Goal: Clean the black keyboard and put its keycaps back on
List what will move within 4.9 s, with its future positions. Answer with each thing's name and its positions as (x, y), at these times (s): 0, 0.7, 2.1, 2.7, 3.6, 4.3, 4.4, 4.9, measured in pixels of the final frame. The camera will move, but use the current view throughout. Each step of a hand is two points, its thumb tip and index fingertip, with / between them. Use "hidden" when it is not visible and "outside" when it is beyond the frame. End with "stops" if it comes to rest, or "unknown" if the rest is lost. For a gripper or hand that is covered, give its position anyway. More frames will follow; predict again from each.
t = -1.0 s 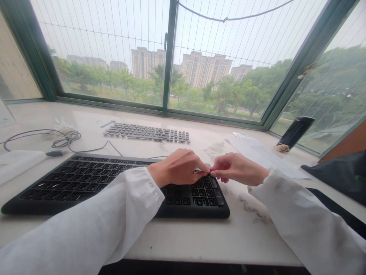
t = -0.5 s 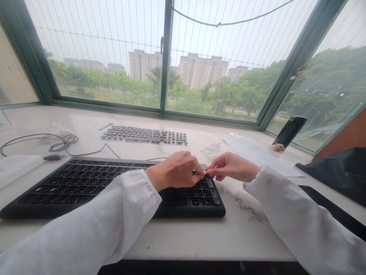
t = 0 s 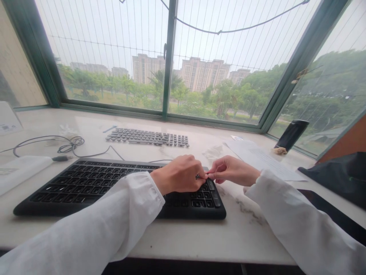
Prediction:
gray stick-shaped cleaning tool: hidden hidden hidden (232, 167) (200, 151) stops
left hand: (204, 178)/(207, 182) (197, 165)/(191, 173) (195, 164)/(188, 171) (195, 161)/(187, 169) (173, 153)/(175, 151) (168, 145)/(169, 146) stops
right hand: (207, 179)/(211, 178) (207, 170)/(210, 169) (207, 169)/(223, 166) (224, 165)/(232, 167) (196, 146)/(198, 145) (189, 146)/(188, 144) stops

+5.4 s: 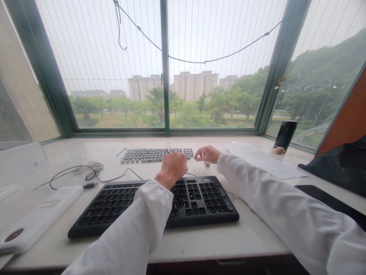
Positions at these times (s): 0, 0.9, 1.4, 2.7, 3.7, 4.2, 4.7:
small black keycap: (196, 158) (215, 187) (223, 202) (223, 205) stops
left hand: (184, 161)/(183, 165) (215, 182)/(211, 188) (225, 200)/(219, 206) (225, 204)/(219, 207) (225, 204)/(221, 207) (226, 205)/(221, 207) (228, 209)/(219, 208)
right hand: (196, 160)/(196, 158) (218, 192)/(215, 185) (226, 204)/(224, 201) (227, 209)/(227, 209) (229, 209)/(228, 209) (227, 211)/(228, 210) (227, 209)/(231, 211)

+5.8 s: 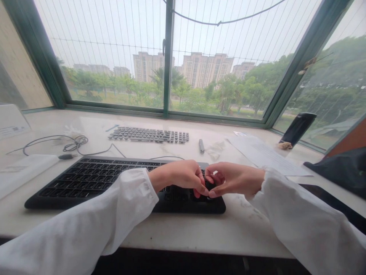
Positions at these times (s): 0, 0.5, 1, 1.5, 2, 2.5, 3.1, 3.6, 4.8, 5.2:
wide black keycap: hidden hidden hidden hidden hidden hidden (183, 143) (184, 143) (200, 193) (199, 195)
left hand: (208, 194)/(200, 196) (206, 194)/(200, 196) (206, 183)/(198, 185) (204, 172)/(195, 177) (199, 170)/(189, 175) (172, 149)/(170, 150) (174, 151)/(172, 150) (174, 149)/(173, 149) (197, 199)/(191, 194) (196, 199)/(190, 192)
right hand: (209, 198)/(213, 185) (210, 199)/(214, 191) (215, 177)/(227, 168) (209, 195)/(224, 176) (208, 202)/(223, 183) (206, 156)/(214, 157) (185, 141)/(185, 140) (184, 143)/(185, 142) (204, 196)/(203, 192) (206, 201)/(206, 195)

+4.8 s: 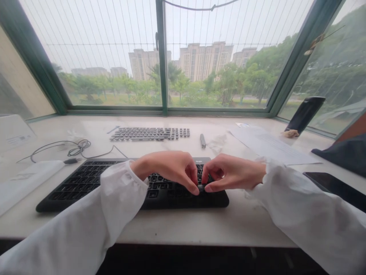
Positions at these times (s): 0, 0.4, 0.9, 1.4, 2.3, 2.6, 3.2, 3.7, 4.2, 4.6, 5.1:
left hand: (198, 194)/(193, 189) (197, 194)/(192, 187) (198, 200)/(192, 189) (198, 196)/(193, 191) (195, 193)/(198, 194) (196, 194)/(198, 193) (198, 195)/(196, 190) (201, 195)/(189, 182) (197, 192)/(186, 178) (200, 178)/(184, 167) (190, 167)/(176, 158)
right hand: (205, 191)/(205, 186) (208, 195)/(208, 189) (207, 199)/(208, 190) (206, 193)/(207, 194) (208, 192)/(205, 199) (208, 191)/(208, 199) (206, 194)/(208, 193) (203, 192)/(216, 176) (203, 193)/(217, 176) (202, 184)/(206, 177) (201, 190)/(203, 187)

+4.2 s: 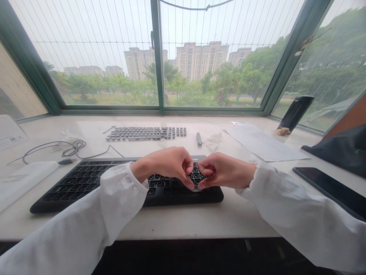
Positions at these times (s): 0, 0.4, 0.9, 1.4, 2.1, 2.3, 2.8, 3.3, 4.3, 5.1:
left hand: (193, 188)/(183, 175) (195, 175)/(180, 165) (187, 164)/(173, 156) (185, 162)/(173, 155) (186, 161)/(173, 154) (185, 160)/(173, 154) (168, 148)/(162, 146) (165, 148)/(162, 144) (166, 145)/(166, 143) (168, 144)/(167, 141)
right hand: (199, 189)/(213, 173) (197, 180)/(201, 174) (197, 186)/(199, 184) (196, 187)/(196, 186) (197, 185)/(197, 183) (196, 188)/(197, 188) (212, 144)/(213, 145) (205, 143)/(206, 144) (186, 132)/(188, 132) (183, 136)/(186, 135)

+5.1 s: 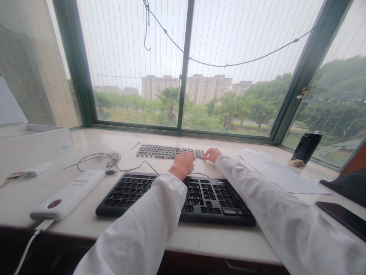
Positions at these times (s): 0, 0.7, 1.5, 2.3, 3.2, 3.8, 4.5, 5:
small black keycap: hidden hidden (201, 157) (200, 159) (235, 187) (281, 230) (237, 200) (236, 202)
left hand: (194, 165)/(192, 162) (194, 164)/(192, 162) (195, 164)/(192, 163) (195, 164)/(193, 164) (239, 188)/(229, 192) (237, 187)/(226, 191) (234, 185)/(224, 189) (234, 194)/(229, 198)
right hand: (202, 158)/(205, 157) (201, 157)/(204, 157) (200, 157)/(202, 157) (201, 160)/(202, 158) (235, 186)/(234, 185) (294, 243)/(276, 224) (241, 206)/(233, 199) (240, 209)/(233, 201)

